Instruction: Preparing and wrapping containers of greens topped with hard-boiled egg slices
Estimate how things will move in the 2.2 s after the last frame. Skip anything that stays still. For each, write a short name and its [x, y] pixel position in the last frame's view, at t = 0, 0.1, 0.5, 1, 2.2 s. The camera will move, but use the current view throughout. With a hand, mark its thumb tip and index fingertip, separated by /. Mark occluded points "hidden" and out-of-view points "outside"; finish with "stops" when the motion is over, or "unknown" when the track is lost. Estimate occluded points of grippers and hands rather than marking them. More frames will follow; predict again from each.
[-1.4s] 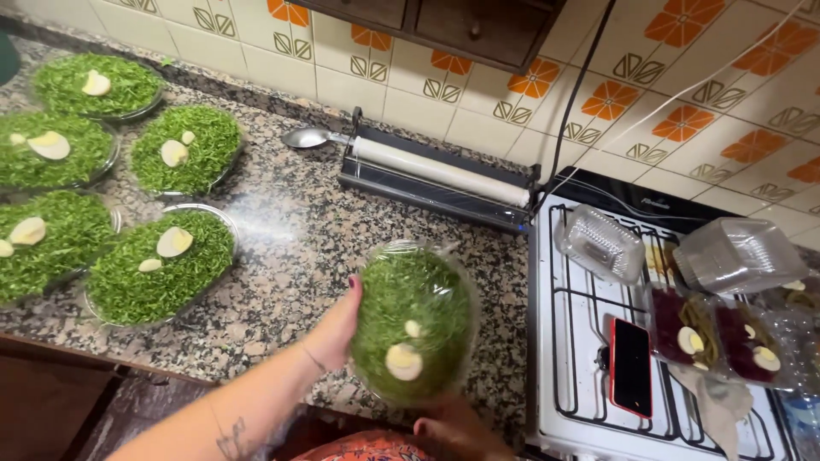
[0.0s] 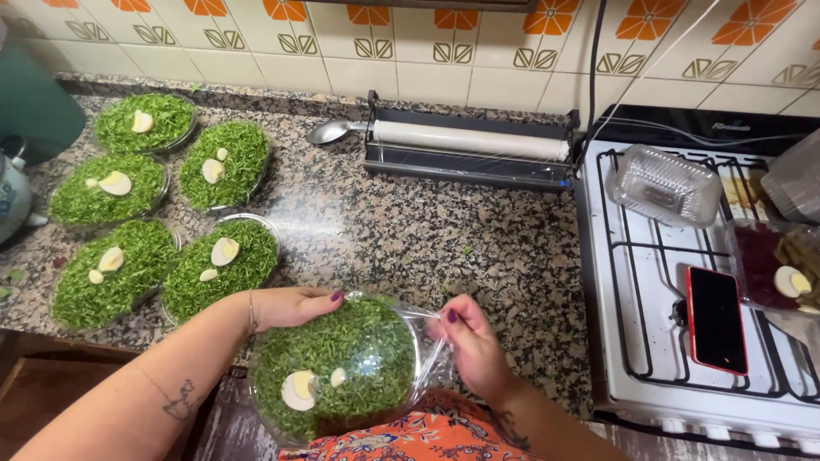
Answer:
left hand: [343, 296]/[342, 295] [346, 296]/[343, 295] [338, 297]/[339, 294] [331, 298]/[336, 305] [353, 315]/[366, 305]
right hand: [444, 319]/[435, 324] [446, 317]/[434, 322] [491, 311]/[481, 314] [442, 333]/[441, 325] [385, 317]/[378, 317]

